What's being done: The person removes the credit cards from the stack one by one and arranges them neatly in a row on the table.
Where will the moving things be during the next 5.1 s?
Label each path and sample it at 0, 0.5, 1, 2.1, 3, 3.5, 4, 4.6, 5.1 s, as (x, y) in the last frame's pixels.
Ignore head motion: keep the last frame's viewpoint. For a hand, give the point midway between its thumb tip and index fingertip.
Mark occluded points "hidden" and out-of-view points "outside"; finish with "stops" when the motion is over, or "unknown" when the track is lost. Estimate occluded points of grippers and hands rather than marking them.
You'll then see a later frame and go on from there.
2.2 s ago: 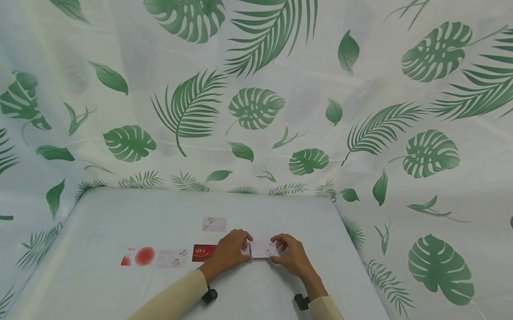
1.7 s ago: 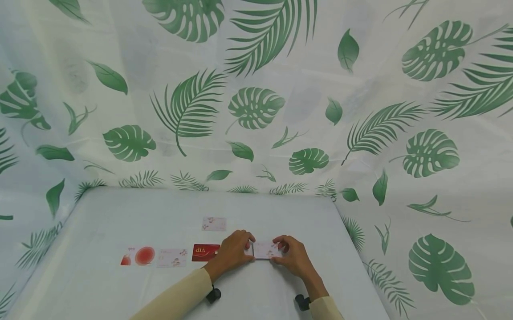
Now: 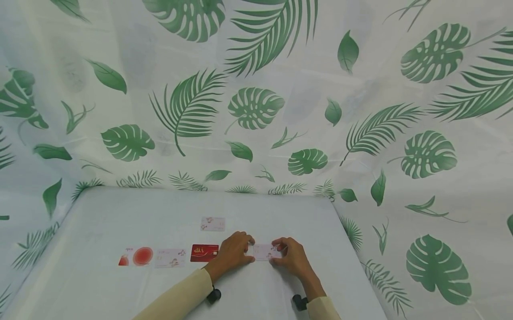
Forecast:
left hand: (263, 249) (260, 247) (249, 245) (234, 239) (224, 232) (218, 226) stops
right hand: (280, 250) (273, 245) (265, 242) (258, 240) (254, 241) (253, 241) (251, 240) (244, 234) (238, 227)

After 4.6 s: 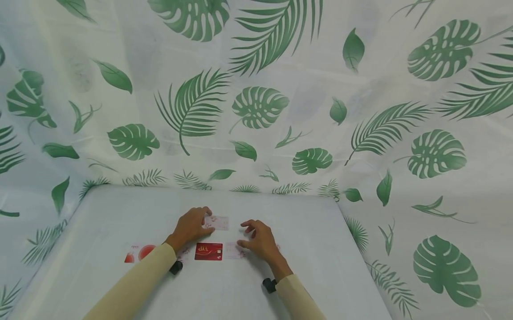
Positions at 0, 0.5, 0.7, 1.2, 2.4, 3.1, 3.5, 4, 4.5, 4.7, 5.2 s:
pale pink floral card: (216, 223) (216, 223) (216, 223) (216, 223) (218, 223) (218, 223) (218, 223) (218, 223) (221, 224) (223, 224) (228, 227)
right hand: (248, 233) (242, 227) (239, 225) (233, 221) (232, 223) (232, 225) (232, 224) (232, 223) (235, 224) (237, 225) (243, 227)

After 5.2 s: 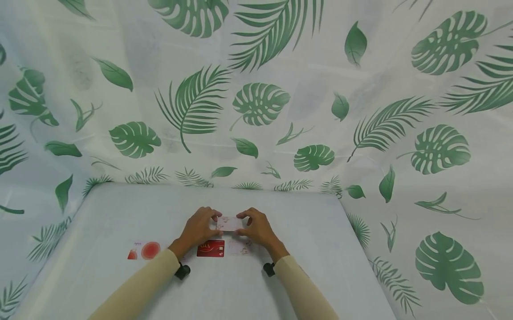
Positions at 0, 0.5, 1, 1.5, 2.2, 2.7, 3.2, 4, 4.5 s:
pale pink floral card: (229, 224) (235, 226) (239, 229) (242, 231) (242, 231) (245, 231) (246, 231) (249, 232) (257, 232)
left hand: (231, 224) (236, 226) (240, 228) (243, 231) (243, 231) (247, 231) (246, 231) (250, 231) (259, 232)
right hand: (244, 224) (250, 226) (254, 229) (257, 233) (257, 232) (260, 232) (260, 232) (264, 233) (272, 234)

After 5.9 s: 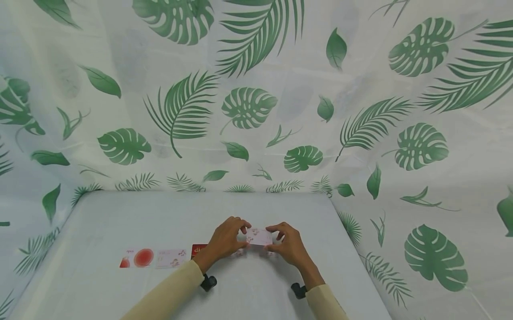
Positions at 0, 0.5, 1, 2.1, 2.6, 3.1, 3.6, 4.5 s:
pale pink floral card: (259, 236) (264, 237) (269, 238) (278, 242) (282, 244) (285, 246) (288, 246) (292, 249)
left hand: (259, 235) (265, 235) (268, 236) (276, 240) (279, 242) (282, 244) (284, 245) (289, 246)
right hand: (274, 238) (279, 237) (284, 238) (294, 243) (297, 245) (300, 246) (302, 247) (308, 249)

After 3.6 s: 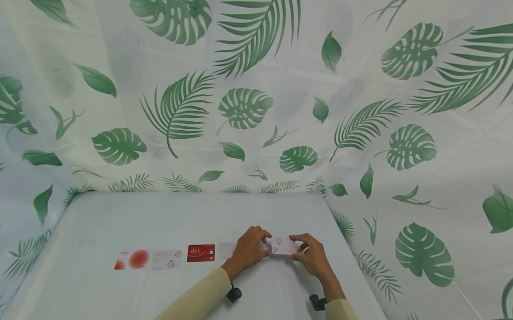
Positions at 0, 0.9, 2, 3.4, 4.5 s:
left hand: (280, 244) (285, 245) (288, 247) (286, 245) (267, 236)
right hand: (298, 246) (303, 248) (306, 249) (305, 245) (281, 230)

